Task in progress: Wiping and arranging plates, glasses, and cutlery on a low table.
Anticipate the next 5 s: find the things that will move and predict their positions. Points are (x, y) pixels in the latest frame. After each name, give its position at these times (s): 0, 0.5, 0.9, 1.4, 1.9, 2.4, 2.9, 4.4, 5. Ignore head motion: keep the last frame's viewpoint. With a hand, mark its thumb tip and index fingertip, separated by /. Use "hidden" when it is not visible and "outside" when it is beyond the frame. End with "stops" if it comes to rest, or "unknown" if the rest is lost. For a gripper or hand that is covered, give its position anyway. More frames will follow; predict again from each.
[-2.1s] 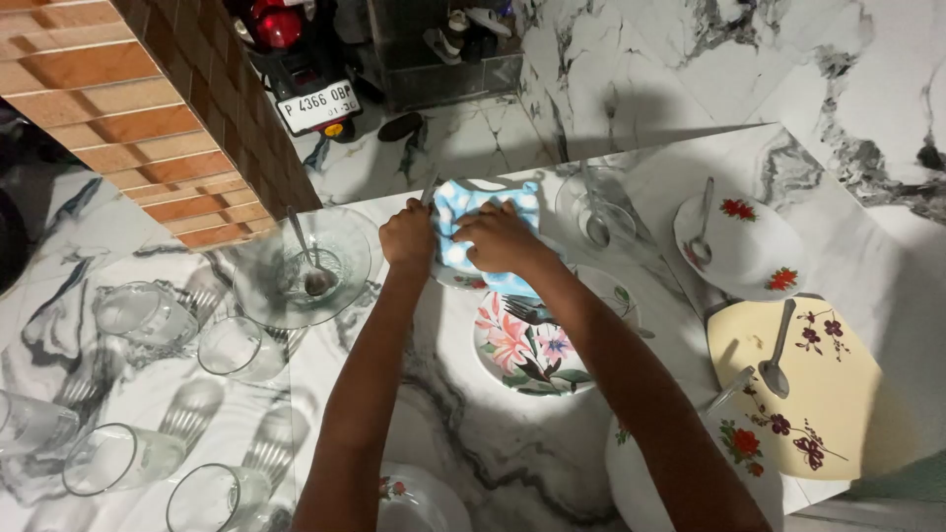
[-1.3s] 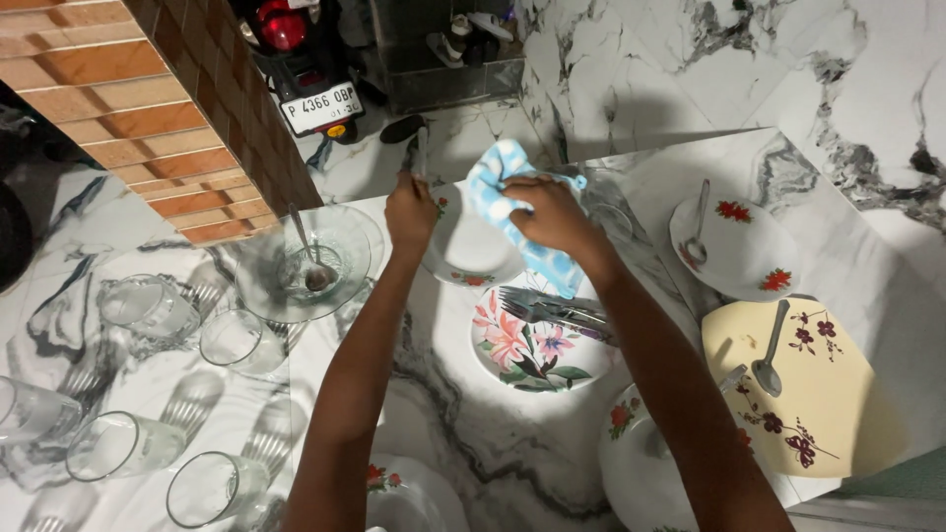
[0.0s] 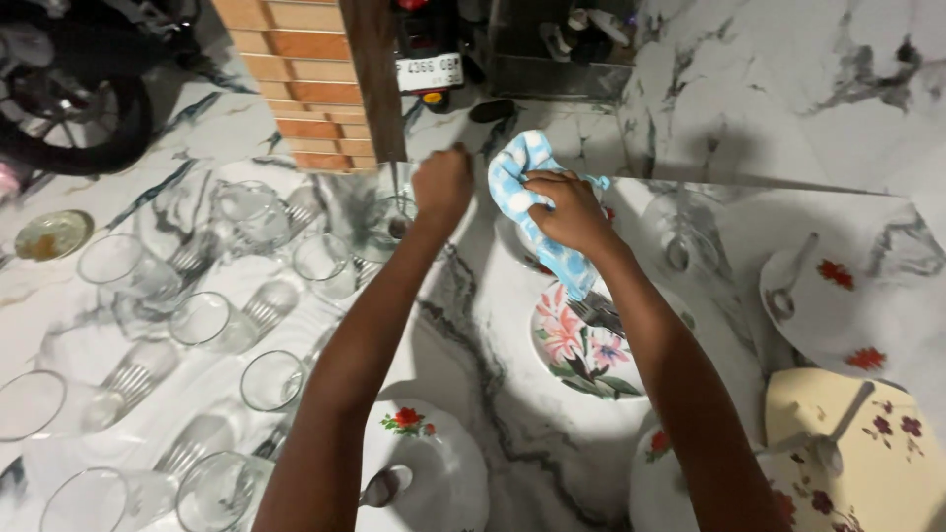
blue and white cloth: (535, 207) (467, 193) (459, 181) (410, 183) (393, 181) (390, 183) (414, 192) (401, 193) (406, 185)
metal spoon: (396, 204) (396, 204) (398, 195) (352, 149) (342, 148) (344, 154) (347, 159) hidden (355, 158)
left hand: (458, 162)/(457, 164) (396, 184)/(390, 181) (395, 165)/(393, 161) (338, 164)/(335, 155) (359, 148)/(339, 154) (337, 178)/(339, 163) (341, 175)/(338, 159) (343, 177)/(343, 165) (337, 177)/(337, 172)
right hand: (535, 208)/(525, 187) (463, 200)/(451, 181) (451, 191)/(440, 174) (398, 195)/(389, 181) (377, 203)/(368, 187) (384, 208)/(372, 199) (400, 213)/(387, 208) (399, 216)/(384, 213) (389, 197)/(381, 187)

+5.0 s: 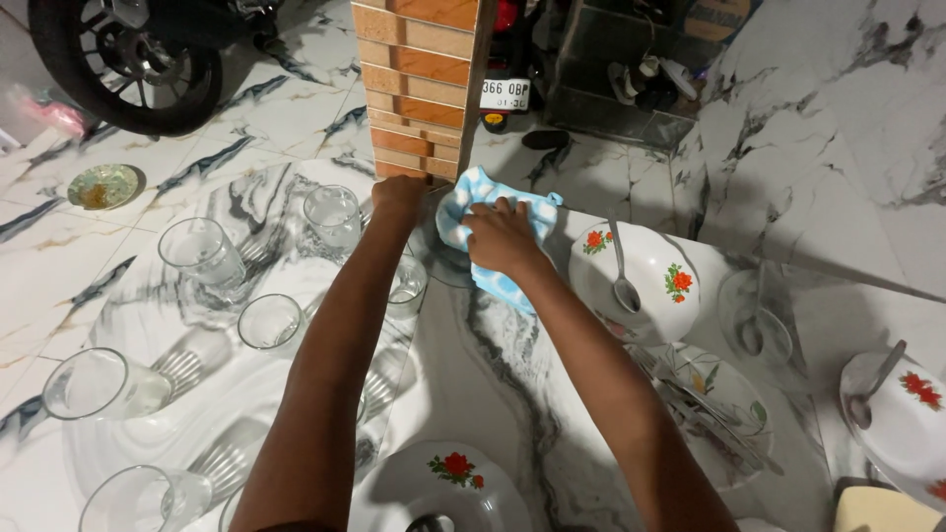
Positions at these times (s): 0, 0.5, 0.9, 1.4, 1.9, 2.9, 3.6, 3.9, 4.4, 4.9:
blue and white cloth: (495, 229) (479, 234) (512, 230) (490, 219) (483, 237) (492, 219) (515, 226) (502, 217) (492, 232) (517, 225)
left hand: (417, 203)/(416, 197) (425, 197)/(419, 193) (418, 198)/(420, 190) (423, 197)/(420, 193) (432, 186)/(423, 191) (425, 199)/(421, 185) stops
right hand: (475, 240)/(466, 225) (473, 256)/(462, 253) (495, 246)/(485, 239) (471, 232)/(464, 226) (476, 258)/(464, 254) (475, 241)/(466, 231) (499, 239)/(487, 229) (481, 234)/(472, 225) (485, 256)/(469, 250) (499, 240)/(488, 230)

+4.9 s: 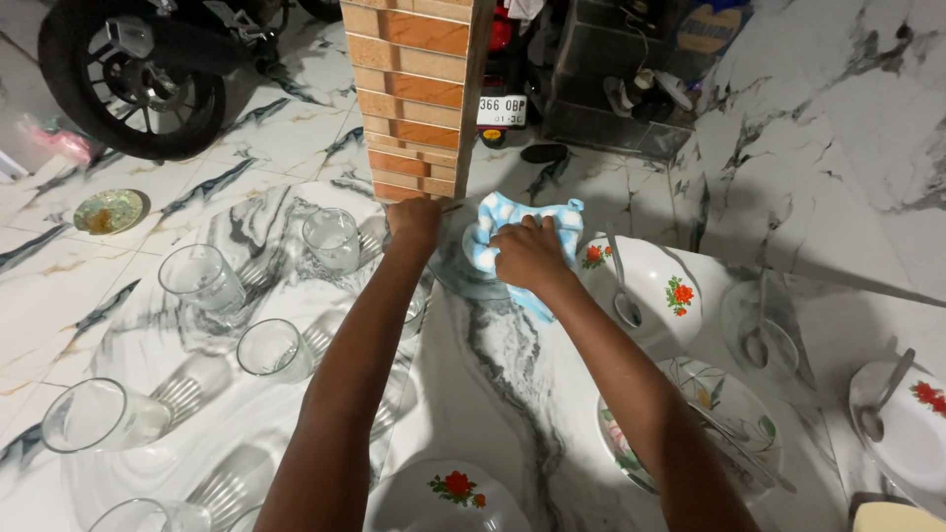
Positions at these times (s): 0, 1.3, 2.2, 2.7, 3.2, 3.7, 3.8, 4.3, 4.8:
blue and white cloth: (523, 244) (522, 246) (493, 254) (515, 251) (487, 245) (501, 256) (509, 257) (500, 242) (490, 258)
right hand: (505, 259)/(494, 249) (507, 260)/(495, 250) (487, 280)/(470, 271) (497, 263)/(485, 246) (474, 266)/(463, 254) (484, 271)/(471, 261) (489, 265)/(479, 255) (482, 257)/(471, 245) (481, 280)/(466, 270)

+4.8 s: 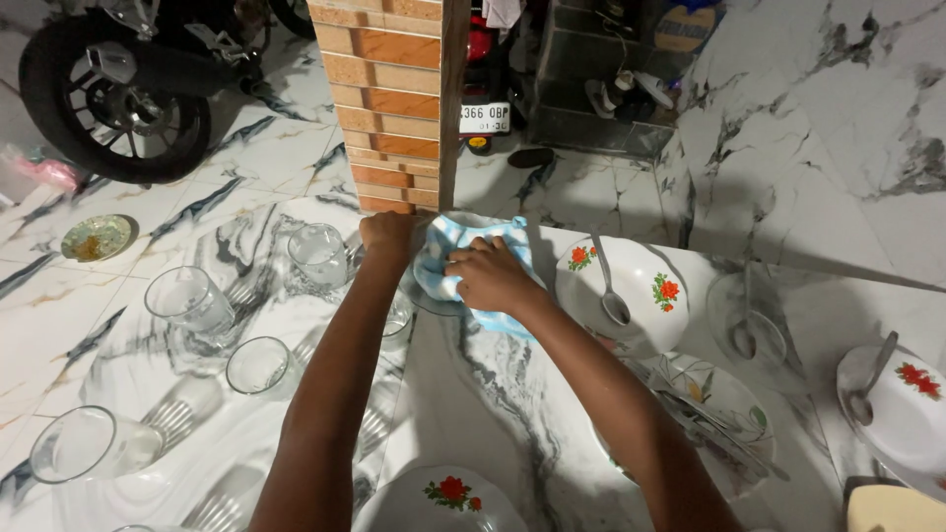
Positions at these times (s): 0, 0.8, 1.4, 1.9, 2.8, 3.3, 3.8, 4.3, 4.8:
blue and white cloth: (475, 265) (486, 252) (470, 258) (482, 265) (475, 254) (468, 261) (501, 255) (478, 247) (474, 255)
right hand: (466, 287)/(451, 278) (467, 267)/(457, 252) (460, 281)/(443, 272) (474, 282)/(457, 277) (456, 272)/(448, 256) (454, 281)/(445, 278) (485, 271)/(472, 264) (458, 262)/(450, 251) (456, 275)/(445, 263)

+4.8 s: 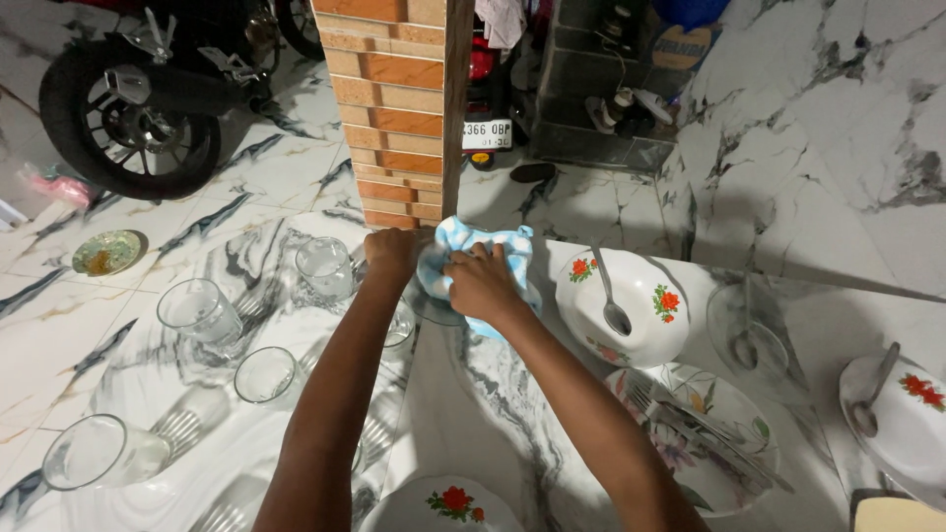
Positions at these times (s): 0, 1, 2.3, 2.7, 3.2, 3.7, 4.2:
blue and white cloth: (477, 266) (512, 272) (527, 276) (524, 276) (547, 274) (636, 299) (730, 353)
metal spoon: hidden (433, 220) (448, 237) (445, 258) (449, 260) stops
left hand: (418, 246)/(409, 245) (434, 231)/(412, 204) (446, 225)/(449, 227) (446, 218)/(432, 227) (490, 211)/(493, 210) (546, 337)/(543, 342) (607, 385)/(604, 373)
right hand: (461, 286)/(449, 274) (497, 277)/(487, 262) (514, 276)/(503, 261) (511, 276)/(500, 263) (537, 269)/(523, 251) (630, 303)/(613, 281) (721, 358)/(701, 329)

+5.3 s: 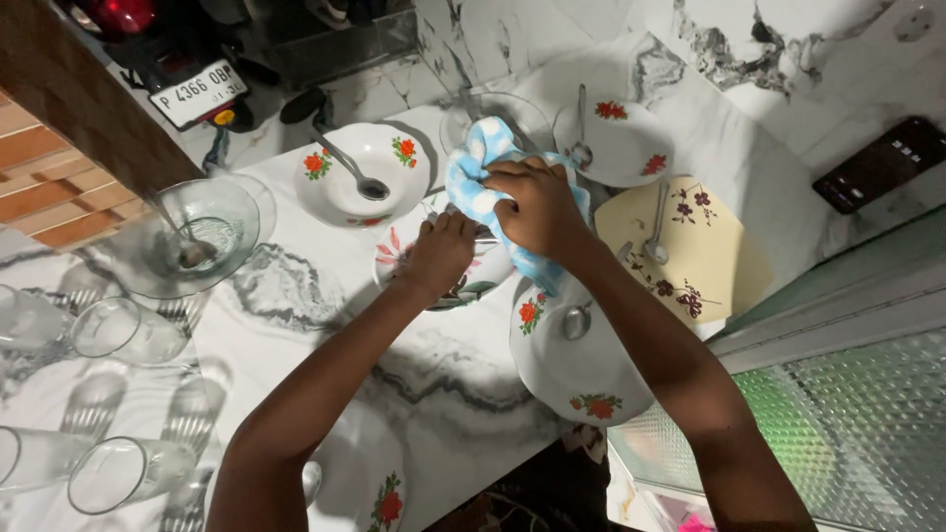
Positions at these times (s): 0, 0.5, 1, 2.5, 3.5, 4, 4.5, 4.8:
blue and white cloth: (513, 192) (525, 201) (542, 193) (449, 251) (480, 259) (483, 236) (461, 280) (485, 262)
bunch of metal forks: (470, 236) (460, 238) (406, 247) (373, 253) (376, 266) (387, 266) (391, 272) (393, 272)
left hand: (459, 248)/(465, 229) (459, 253)/(467, 226) (412, 253)/(410, 235) (382, 268)/(372, 277) (385, 274)/(373, 283) (395, 274)/(382, 281) (392, 285)/(380, 283) (394, 282)/(381, 286)
right hand: (508, 206)/(486, 188) (521, 214)/(500, 192) (539, 206)/(521, 185) (441, 283)/(415, 272) (491, 280)/(465, 279) (473, 256)/(454, 245) (458, 302)/(434, 300) (496, 287)/(470, 288)

